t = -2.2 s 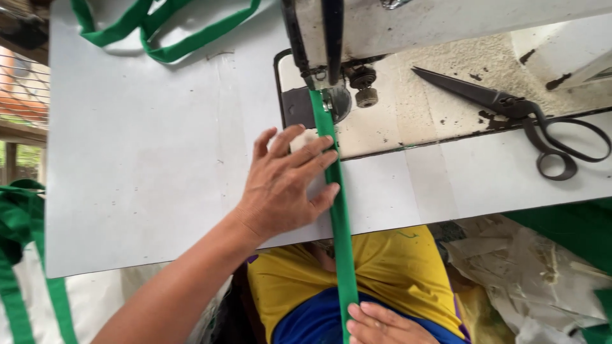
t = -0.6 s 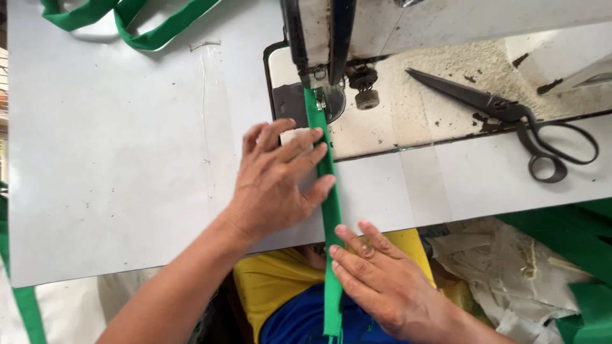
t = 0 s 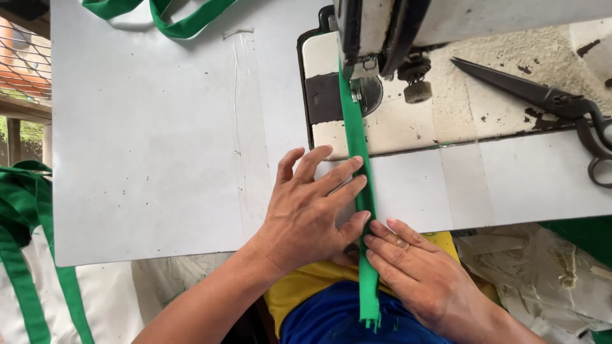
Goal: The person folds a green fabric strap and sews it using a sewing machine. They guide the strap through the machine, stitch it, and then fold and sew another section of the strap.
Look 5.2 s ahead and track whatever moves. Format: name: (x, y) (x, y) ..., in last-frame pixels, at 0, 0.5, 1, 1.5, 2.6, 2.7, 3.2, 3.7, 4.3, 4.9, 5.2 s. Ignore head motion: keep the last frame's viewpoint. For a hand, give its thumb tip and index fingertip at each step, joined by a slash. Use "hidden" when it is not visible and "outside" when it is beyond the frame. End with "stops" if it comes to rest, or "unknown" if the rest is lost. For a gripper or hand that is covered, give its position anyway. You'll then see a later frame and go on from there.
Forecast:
green fabric strap: (364, 196) (359, 142) (356, 136) (355, 113) (351, 108) (351, 105) (350, 102) (348, 103) (345, 104) (344, 93) (340, 83)
left hand: (367, 208)/(360, 183) (359, 148)/(354, 124) (361, 167)/(355, 157) (356, 129)/(347, 120) (338, 157)/(351, 135) (338, 153)/(352, 135) (342, 140)/(357, 135) (343, 147)/(350, 141) (347, 160)/(351, 161) (335, 133)/(360, 127) (352, 130)/(359, 132)
right hand: (388, 274)/(364, 252) (373, 201)/(358, 188) (375, 210)/(361, 198) (361, 152)/(354, 145) (375, 137)/(362, 129) (375, 139)/(362, 128) (389, 154)/(370, 152) (387, 155)/(373, 153) (393, 133)/(362, 147) (366, 131)/(359, 133) (372, 123)/(365, 109)

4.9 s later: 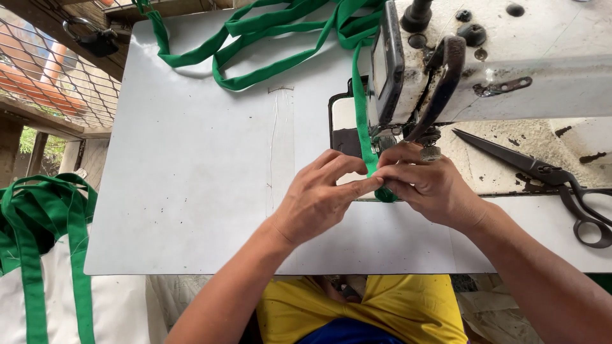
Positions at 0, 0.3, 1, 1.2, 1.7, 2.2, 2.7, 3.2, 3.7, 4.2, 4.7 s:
left hand: (357, 180)/(380, 177) (372, 178)/(378, 180) (368, 193)/(373, 196) (372, 197)/(370, 204) (376, 191)/(386, 188) (369, 182)/(380, 149) (366, 187)/(379, 153) (366, 187)/(384, 155) (365, 203)/(392, 164) (380, 189)/(378, 180) (378, 204)/(373, 201)
right hand: (381, 180)/(375, 181) (387, 174)/(382, 163) (388, 202)/(382, 200) (386, 206)/(382, 206) (387, 193)/(383, 197) (388, 178)/(383, 180) (386, 180)/(383, 179) (380, 182)/(382, 182) (384, 195)/(384, 196) (373, 213)/(372, 214) (377, 225)/(374, 212)

